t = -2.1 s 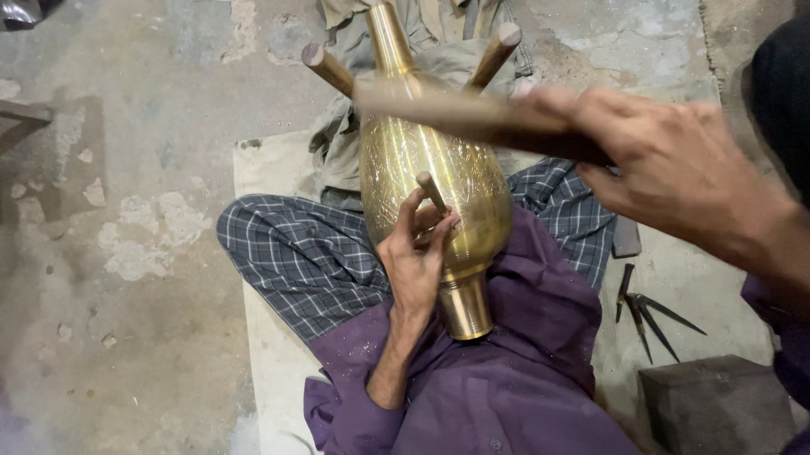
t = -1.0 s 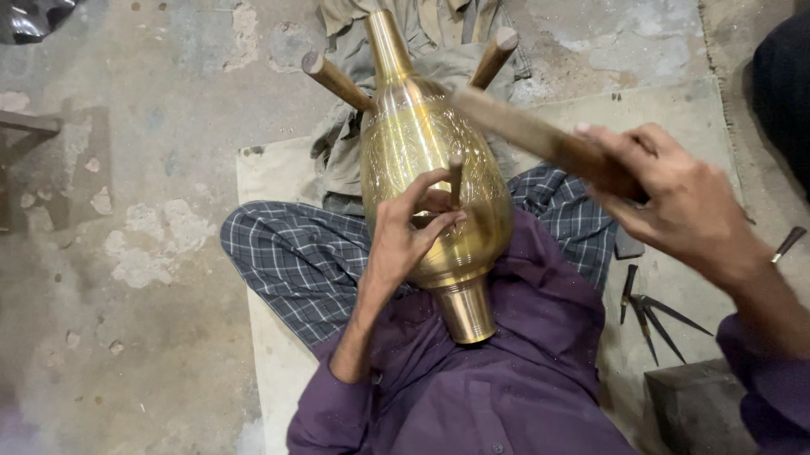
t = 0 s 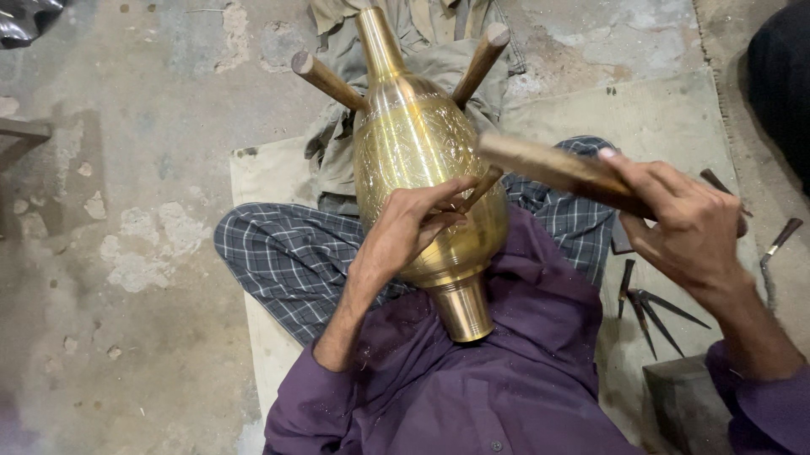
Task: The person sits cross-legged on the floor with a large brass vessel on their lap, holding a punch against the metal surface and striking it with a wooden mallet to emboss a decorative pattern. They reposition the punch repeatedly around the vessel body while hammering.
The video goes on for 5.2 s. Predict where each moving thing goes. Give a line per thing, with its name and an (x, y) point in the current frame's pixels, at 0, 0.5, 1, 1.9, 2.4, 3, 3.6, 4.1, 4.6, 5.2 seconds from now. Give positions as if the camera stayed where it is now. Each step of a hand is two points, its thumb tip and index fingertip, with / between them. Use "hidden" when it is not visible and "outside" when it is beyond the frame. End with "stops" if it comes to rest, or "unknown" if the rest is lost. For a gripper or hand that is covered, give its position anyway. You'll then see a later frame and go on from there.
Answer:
flat wooden mallet stick: (601, 181) (603, 175) (612, 170) (600, 184) (598, 158) (562, 135) (524, 161) (570, 136) (565, 148) (535, 134)
small metal punch: (480, 191) (483, 189) (485, 192) (481, 196) (456, 191) (425, 202) (416, 223) (418, 214) (419, 221) (430, 204)
left hand: (459, 220)/(473, 174) (465, 222)/(476, 173) (465, 224)/(480, 176) (462, 225)/(474, 180) (450, 223)/(446, 181) (441, 225)/(414, 195) (441, 232)/(413, 213) (442, 227)/(405, 197) (442, 227)/(410, 208) (446, 223)/(422, 189)
right hand: (617, 204)/(615, 150) (618, 205)/(618, 150) (616, 206)/(625, 150) (624, 206)/(614, 158) (617, 170)/(589, 125) (588, 143)/(540, 108) (555, 165)/(502, 139) (579, 151)/(522, 118) (547, 153)/(502, 131) (574, 147)/(540, 110)

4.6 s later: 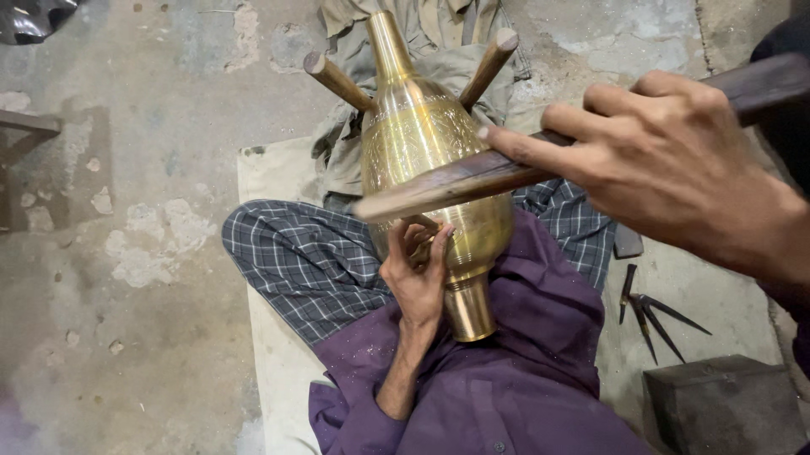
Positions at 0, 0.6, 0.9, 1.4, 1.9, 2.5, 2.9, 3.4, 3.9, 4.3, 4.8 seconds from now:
flat wooden mallet stick: (570, 152) (539, 138) (576, 156) (591, 185) (575, 210) (566, 205) (585, 189) (599, 177) (617, 171) (596, 200) (568, 195)
small metal punch: (423, 222) (434, 206) (453, 195) (472, 197) (487, 212) (474, 190) (485, 195) (486, 195) (485, 194) (435, 192) (444, 203)
left hand: (446, 229)/(414, 209) (450, 225)/(427, 191) (455, 223)/(445, 185) (460, 229)/(465, 185) (468, 237)/(496, 195) (461, 221)/(471, 179) (466, 226)/(480, 182) (464, 226)/(483, 181) (465, 226)/(479, 183) (448, 224)/(429, 183) (452, 230)/(438, 191)
right hand: (551, 157)/(508, 134) (579, 152)/(545, 114) (607, 168)/(580, 134) (611, 199)/(596, 159) (589, 224)/(593, 198) (574, 239)/(578, 189) (584, 222)/(589, 174) (600, 205)/(604, 174) (611, 211)/(619, 177) (614, 229)/(602, 181) (596, 220)/(555, 175)

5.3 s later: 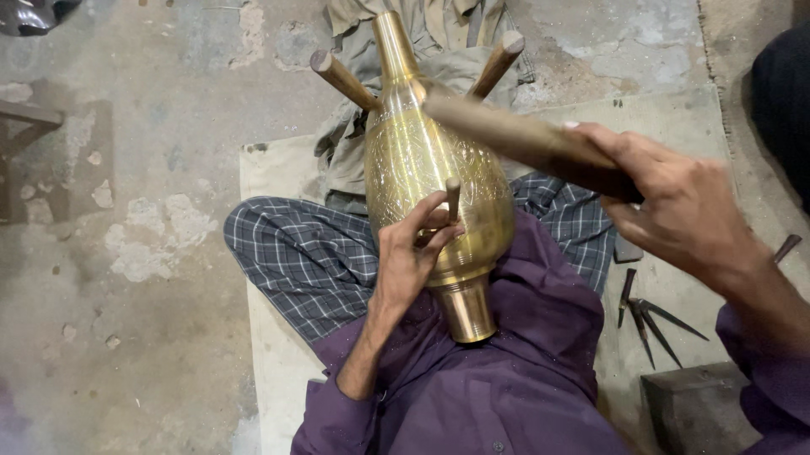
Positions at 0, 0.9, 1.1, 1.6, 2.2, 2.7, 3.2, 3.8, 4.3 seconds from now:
flat wooden mallet stick: (563, 152) (599, 205) (586, 214) (619, 217) (598, 206) (601, 194) (593, 201) (601, 168) (589, 152)
small metal punch: (453, 202) (495, 211) (498, 219) (498, 221) (483, 216) (464, 202) (474, 199) (469, 197) (456, 200)
left hand: (455, 229)/(446, 192) (465, 237)/(492, 196) (471, 240)/(499, 203) (468, 241)/(495, 205) (463, 241)/(477, 202) (457, 230)/(462, 193) (460, 230)/(469, 185) (459, 230)/(461, 187) (454, 226)/(449, 191)
right hand: (608, 191)/(582, 133) (611, 229)/(618, 186) (606, 242)/(614, 202) (600, 232)/(614, 209) (615, 224)/(615, 190) (628, 211)/(622, 175) (610, 228)/(585, 179) (621, 187)/(602, 141) (615, 166)/(589, 122)

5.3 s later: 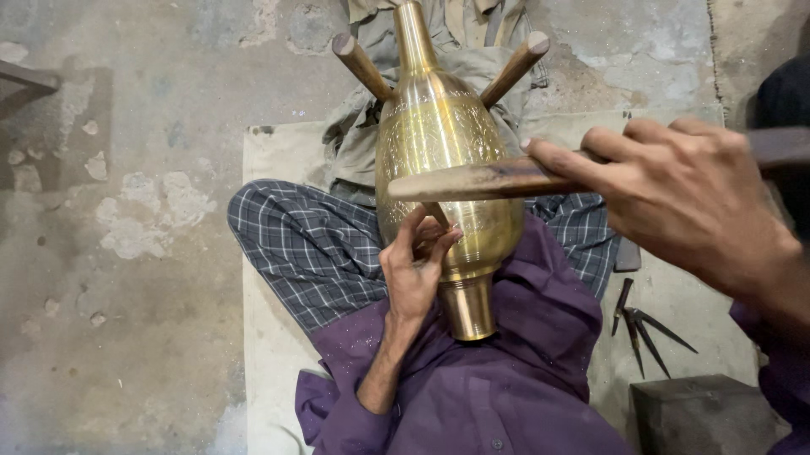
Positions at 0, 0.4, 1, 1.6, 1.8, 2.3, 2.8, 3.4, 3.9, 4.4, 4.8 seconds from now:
flat wooden mallet stick: (589, 168) (584, 164) (631, 192) (587, 223) (583, 228) (590, 225) (622, 212) (606, 222) (598, 215) (586, 145) (573, 151)
small metal punch: (438, 215) (470, 196) (501, 212) (500, 218) (498, 221) (497, 221) (497, 214) (501, 222) (480, 216) (444, 208) (429, 211)
left hand: (453, 235)/(430, 203) (459, 226)/(464, 189) (468, 235)/(498, 200) (470, 237)/(502, 204) (472, 237)/(501, 203) (464, 236)/(495, 209) (465, 237)/(489, 202) (460, 239)/(495, 209) (460, 238)/(475, 201) (449, 232)/(436, 198) (447, 234)/(423, 200)
right hand: (598, 176)/(553, 143) (612, 199)/(601, 146) (610, 243)/(626, 197) (610, 247)/(615, 212) (603, 241)/(612, 216) (612, 240)/(623, 210) (621, 238)/(644, 199) (609, 240)/(618, 211) (611, 222)/(617, 195) (600, 180)/(571, 129) (574, 154)/(526, 127)

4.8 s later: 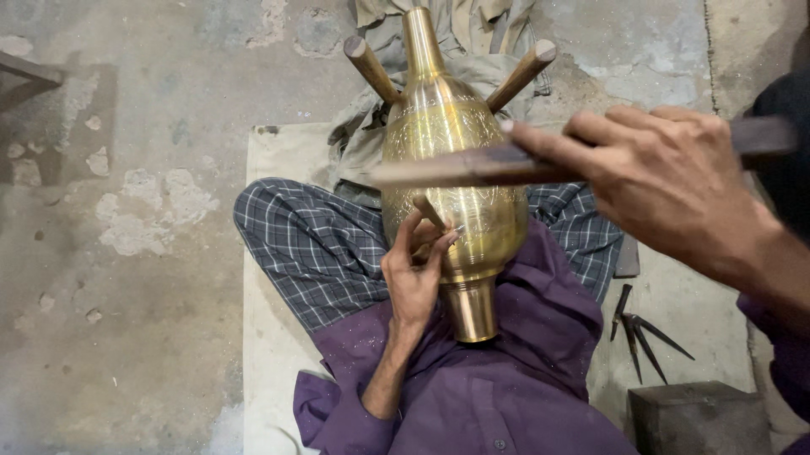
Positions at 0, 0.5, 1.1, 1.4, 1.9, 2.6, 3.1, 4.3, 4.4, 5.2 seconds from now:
flat wooden mallet stick: (576, 157) (570, 165) (583, 153) (590, 160) (594, 158) (603, 185) (603, 206) (588, 243) (594, 233) (610, 221)
small metal punch: (432, 214) (422, 226) (430, 223) (431, 222) (433, 217) (457, 209) (478, 216) (497, 217) stops
left hand: (449, 237)/(426, 203) (447, 241)/(417, 222) (452, 237)/(422, 208) (452, 239)/(420, 208) (453, 236)/(429, 206) (457, 236)/(451, 198) (462, 242)/(472, 202) (467, 239)/(499, 202) stops
right hand: (577, 160)/(530, 132) (560, 170)/(506, 144) (592, 165)/(545, 132) (586, 174)/(535, 136) (590, 169)/(537, 136) (613, 192)/(575, 150) (619, 216)/(596, 172) (597, 266)/(583, 220) (605, 257)/(602, 211) (621, 242)/(633, 203)

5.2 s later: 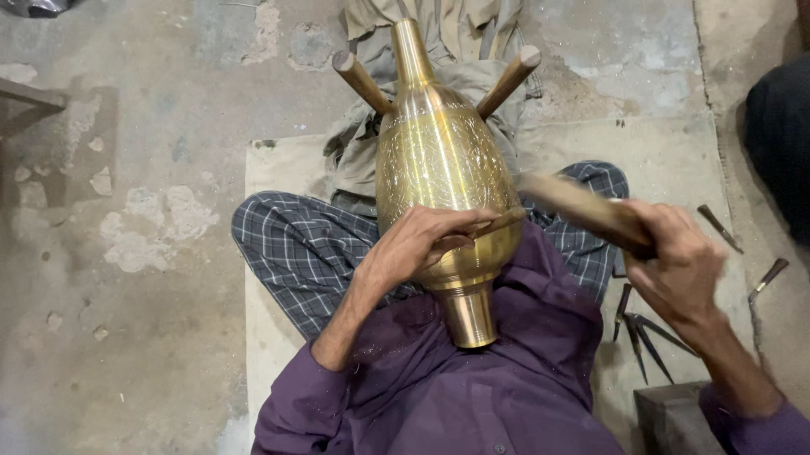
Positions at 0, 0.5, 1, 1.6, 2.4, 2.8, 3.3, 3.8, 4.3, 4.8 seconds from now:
flat wooden mallet stick: (607, 220) (613, 235) (598, 224) (598, 191) (603, 231) (603, 228) (611, 227) (615, 216) (609, 214) (613, 187)
small metal punch: (499, 221) (486, 207) (454, 219) (463, 222) (494, 240) (492, 240) (486, 239) (467, 234) (456, 214) (462, 221)
left hand: (465, 242)/(495, 206) (465, 241)/(482, 202) (456, 246)/(447, 206) (455, 248)/(456, 209) (469, 260)/(499, 229) (468, 258)/(492, 226) (460, 258)/(485, 227) (453, 254)/(461, 223) (453, 243)/(452, 203) (451, 246)/(457, 207)
right hand: (620, 241)/(630, 201) (628, 257)/(611, 213) (611, 251)/(582, 200) (608, 206)/(584, 168) (624, 231)/(621, 207) (618, 224)/(624, 203) (623, 227)/(616, 199) (623, 224)/(624, 190) (620, 239)/(589, 188) (633, 209)/(607, 166)

